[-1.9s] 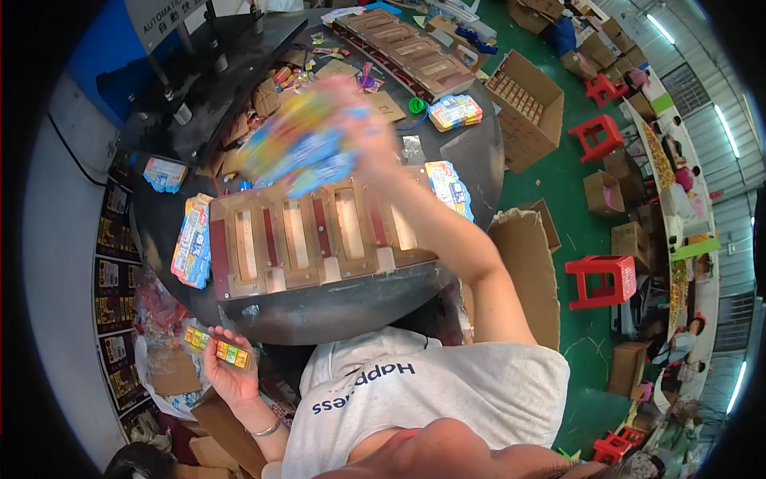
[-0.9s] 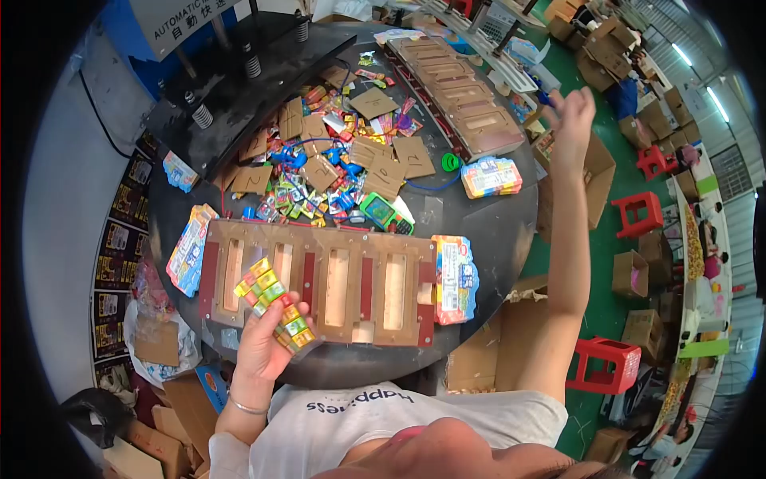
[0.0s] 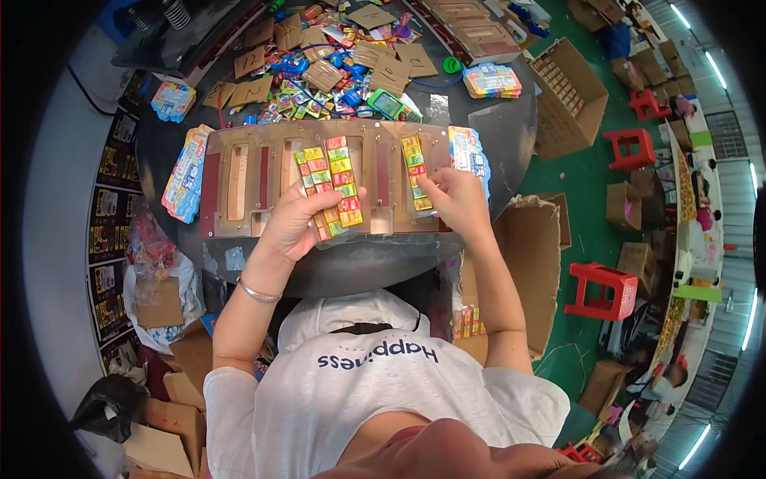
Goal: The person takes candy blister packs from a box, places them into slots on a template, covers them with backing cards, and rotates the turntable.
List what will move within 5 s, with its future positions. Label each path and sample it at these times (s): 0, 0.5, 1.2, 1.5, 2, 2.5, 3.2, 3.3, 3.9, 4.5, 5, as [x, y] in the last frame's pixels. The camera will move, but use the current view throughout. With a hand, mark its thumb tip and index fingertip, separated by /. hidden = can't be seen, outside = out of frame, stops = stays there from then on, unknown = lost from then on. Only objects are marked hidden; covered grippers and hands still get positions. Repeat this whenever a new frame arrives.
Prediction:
colorful candy blister strip: [324, 189] [327, 198] [293, 188] [289, 175] stops
colorful candy blister strip: [311, 195] [311, 203] [260, 199] [234, 174] [237, 180] stops
printed backing card: hidden hidden hidden hidden [464, 165] [470, 167] [419, 170] stops
printed backing card: hidden hidden hidden hidden [174, 179] [189, 174] [345, 165] [362, 169] [344, 166] stops
printed backing card: hidden hidden hidden hidden hidden hidden [455, 145] [455, 145] [455, 145] [461, 163] [421, 146]
printed backing card: hidden hidden hidden hidden hidden hidden [204, 161] [204, 161] [204, 161] [190, 175] [181, 175]
left hand: [341, 194]/[346, 173] [337, 198]/[339, 185] [274, 188]/[280, 176] [228, 151]/[246, 175] [248, 201]/[231, 165] [192, 174]/[183, 159] [342, 161]/[329, 125] [366, 173]/[355, 136] [333, 170]/[328, 119] [187, 171]/[182, 165] [177, 171]/[174, 150]
right hand: [418, 183]/[427, 195] [362, 196]/[368, 205] [297, 187]/[311, 195] [291, 170]/[310, 177] [484, 164]/[483, 171] [468, 177]/[478, 161] [438, 181]/[438, 153] [433, 182]/[430, 158] [471, 167]/[486, 146] [474, 175]/[483, 161] [452, 168]/[466, 137]

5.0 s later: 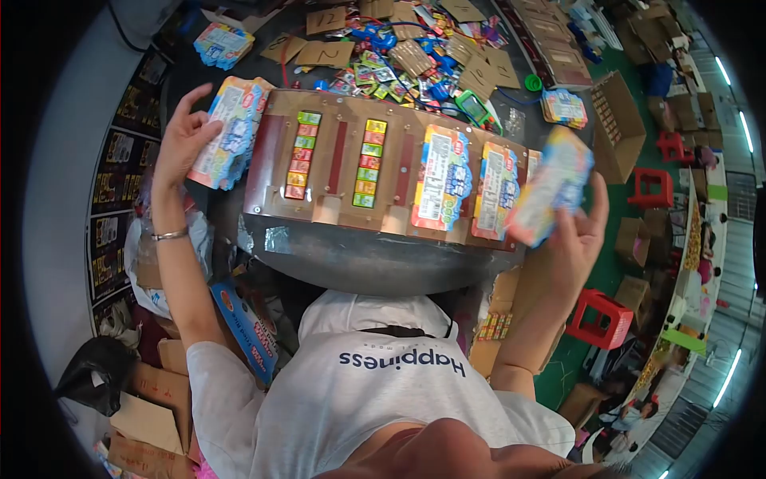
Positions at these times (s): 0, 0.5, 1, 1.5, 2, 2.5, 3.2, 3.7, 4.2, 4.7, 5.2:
round black turntable: [395, 60] [395, 60] [395, 60] [362, 68] [328, 44] [328, 17] [412, 62] stops
printed backing card: [551, 187] [372, 164] [388, 154] [388, 154] hidden hidden hidden hidden hidden hidden hidden
printed backing card: [227, 133] [307, 153] [327, 137] [327, 137] hidden hidden hidden hidden hidden hidden hidden
colorful candy blister strip: hidden hidden hidden hidden hidden hidden hidden hidden [475, 193] [437, 185] [449, 182]
colorful candy blister strip: hidden hidden hidden hidden hidden hidden hidden hidden [460, 191] [410, 180] [392, 172]
colorful candy blister strip: hidden hidden hidden hidden hidden hidden [471, 329] [529, 304] [454, 190] [398, 181] [373, 173]
left hand: [222, 128]/[220, 101] [304, 172]/[305, 116] [266, 321]/[285, 280] [235, 241]/[244, 229] [252, 247]/[265, 238] [168, 153]/[172, 160] [504, 329]/[501, 311] [536, 317]/[540, 313] [492, 199]/[490, 188] [434, 196]/[434, 177] [400, 173]/[409, 160]
right hand: [551, 204]/[567, 177] [370, 201]/[396, 142] [561, 157]/[616, 175] [558, 213]/[549, 209] [513, 297]/[513, 292] [457, 317]/[454, 312] [472, 332]/[475, 321] [548, 309]/[555, 283] [502, 198]/[498, 202] [504, 192]/[518, 204] [459, 174]/[456, 190]

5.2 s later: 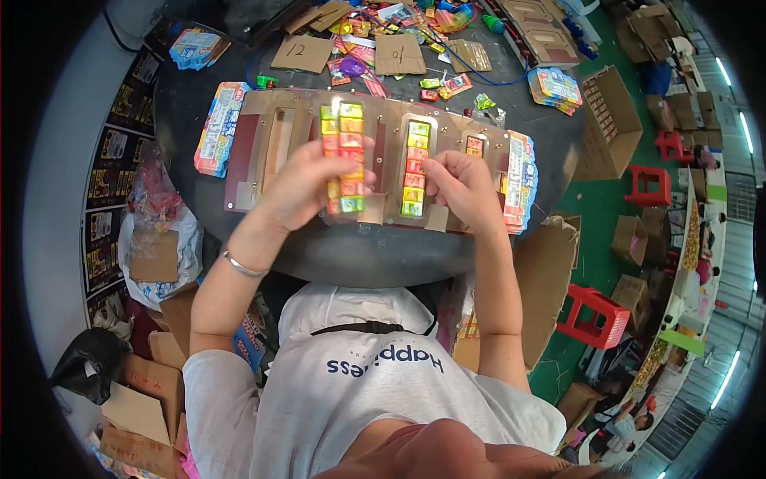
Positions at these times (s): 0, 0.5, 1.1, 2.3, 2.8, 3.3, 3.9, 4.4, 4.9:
colorful candy blister strip: [330, 159] [316, 164] [278, 150] [278, 150] [278, 150] [278, 150] [278, 150] [278, 150] hidden
printed backing card: [519, 181] [519, 181] [519, 181] [530, 176] [540, 181] [476, 177] stops
printed backing card: [220, 128] [220, 128] [220, 128] [217, 123] [200, 121] [421, 160] stops
printed backing card: hidden hidden hidden hidden hidden [555, 177] [555, 177] [536, 183] [321, 149]
printed backing card: hidden hidden hidden hidden hidden [242, 121] [229, 119] [222, 118] [281, 149]
left hand: [356, 158]/[370, 146] [325, 155]/[335, 156] [285, 160]/[279, 122] [214, 130]/[203, 116] [192, 132]/[186, 108] [427, 180]/[412, 136] [268, 83]/[262, 69] [219, 119]/[201, 100] [288, 148]/[279, 114]
right hand: [424, 160]/[423, 177] [360, 153]/[368, 173] [459, 144]/[463, 154] [528, 185]/[553, 173] [554, 190]/[566, 178] [485, 191]/[500, 154] [537, 179]/[561, 167] [532, 189]/[552, 178] [366, 158]/[370, 125]

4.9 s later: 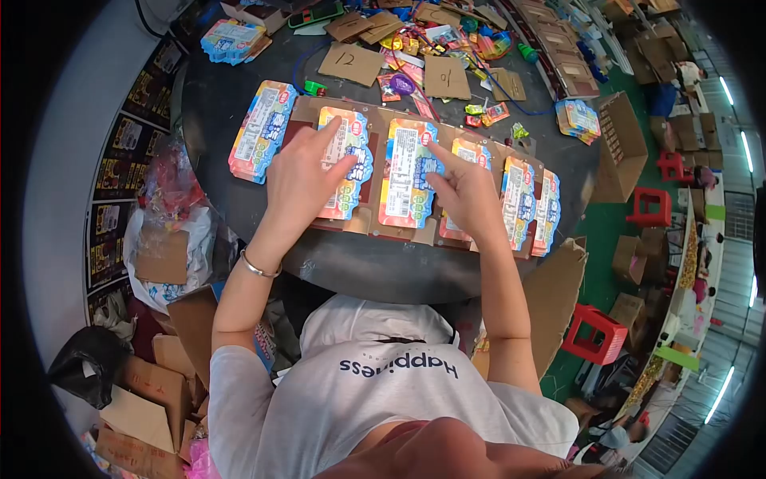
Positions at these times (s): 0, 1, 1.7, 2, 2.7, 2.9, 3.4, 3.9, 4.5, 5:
round black turntable: [419, 66] [401, 68] [373, 76] [366, 50] [419, 67] [433, 78] stops
printed backing card: [410, 174] [454, 151] [454, 151] hidden hidden hidden hidden hidden hidden hidden
colorful candy blister strip: hidden hidden hidden hidden hidden hidden hidden [464, 184] [414, 180] [412, 172]
colorful candy blister strip: hidden hidden hidden hidden hidden [476, 336] [525, 276] [453, 182] [392, 180] [345, 165]
left hand: [349, 163]/[340, 126] [348, 201]/[346, 139] [359, 322]/[360, 304] [236, 223]/[248, 219] [338, 169]/[323, 145] [498, 356]/[504, 327] [537, 300]/[540, 280] [490, 188]/[487, 176] [423, 188]/[430, 171] [361, 133]/[362, 160]
right hand: [426, 181]/[430, 148] [584, 176]/[574, 175] [458, 324]/[448, 302] [488, 322]/[487, 315] [460, 337]/[460, 328] [478, 345]/[482, 335] [549, 271]/[565, 239] [529, 198]/[532, 202] [480, 186]/[488, 188] [427, 165]/[433, 175]

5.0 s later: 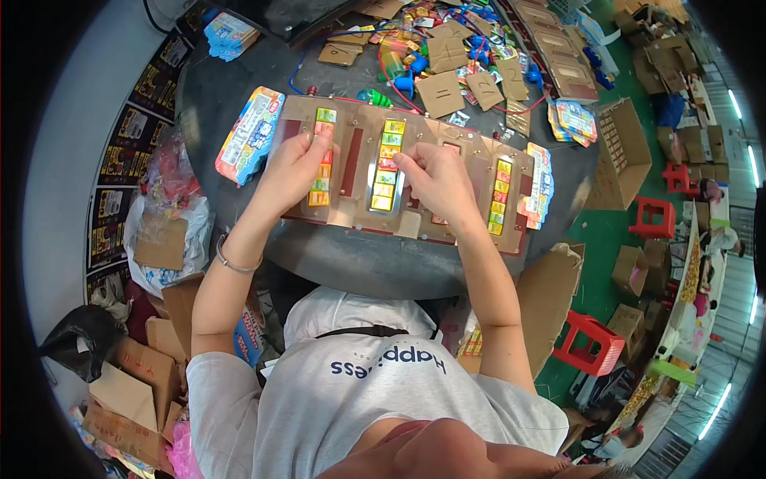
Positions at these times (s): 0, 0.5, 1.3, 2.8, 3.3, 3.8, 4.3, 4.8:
round black turntable: [419, 69] [419, 69] [419, 69] [419, 69] [419, 69] [400, 79] [350, 58] [295, 36]
printed backing card: [539, 186] [544, 192] [556, 203] [502, 186] [502, 186] [502, 186] [502, 186] hidden
printed backing card: [250, 135] [250, 135] [293, 124] [454, 177] [454, 177] [454, 177] [454, 177] hidden
printed backing card: hidden hidden hidden [522, 187] [393, 176] [369, 173] [369, 173] hidden
printed backing card: hidden hidden hidden [266, 148] [327, 166] [306, 160] [306, 160] hidden
left hand: [332, 125]/[336, 152] [266, 126]/[265, 102] [298, 104]/[289, 63] [277, 122]/[271, 86] [320, 201]/[336, 136] [287, 332]/[290, 321] [241, 235]/[265, 221] [174, 177]/[187, 173]
right hand: [399, 157]/[406, 168] [512, 177]/[521, 147] [570, 212]/[582, 187] [531, 190]/[548, 160] [397, 206]/[410, 154] [582, 185]/[574, 188] [503, 292]/[497, 290] [461, 323]/[460, 319]

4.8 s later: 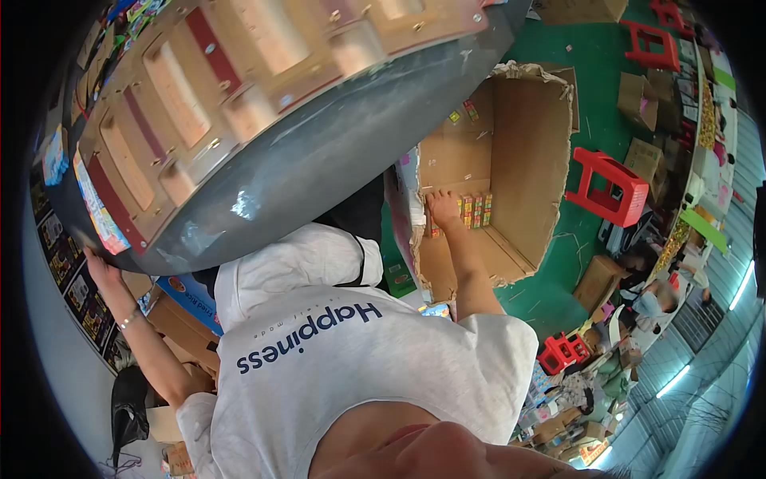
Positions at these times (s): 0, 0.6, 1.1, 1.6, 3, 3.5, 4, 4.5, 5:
round black turntable: [114, 42] outside stops
colorful candy blister strip: hidden hidden hidden [165, 143] [163, 117] [163, 117] [163, 117] hidden hidden
colorful candy blister strip: hidden hidden hidden [115, 190] [101, 177] [102, 162] stops
colorful candy blister strip: hidden [454, 226] [298, 236] [141, 160] [94, 174] [97, 184] stops
printed backing card: hidden [402, 27] [402, 27] [402, 27] [402, 27] [401, 26] [425, 4] [254, 75] [252, 77]
printed backing card: hidden hidden [75, 190] [75, 190] [75, 190] [84, 177] [55, 237] [164, 115] [191, 109]
left hand: [91, 245]/[98, 230] [64, 228]/[65, 197] [314, 284]/[331, 212] [134, 185]/[140, 135] [85, 196]/[69, 182] [84, 176]/[73, 171] [51, 237]/[49, 216] [155, 120]/[120, 74] [199, 164]/[153, 80]
right hand: [433, 203]/[431, 197] [459, 226]/[461, 213] [264, 257]/[284, 150] [274, 44]/[302, 47] [132, 185]/[121, 161] [414, 46]/[438, 9] [476, 39]/outside [290, 81]/[296, 30] [281, 120]/[296, 29]

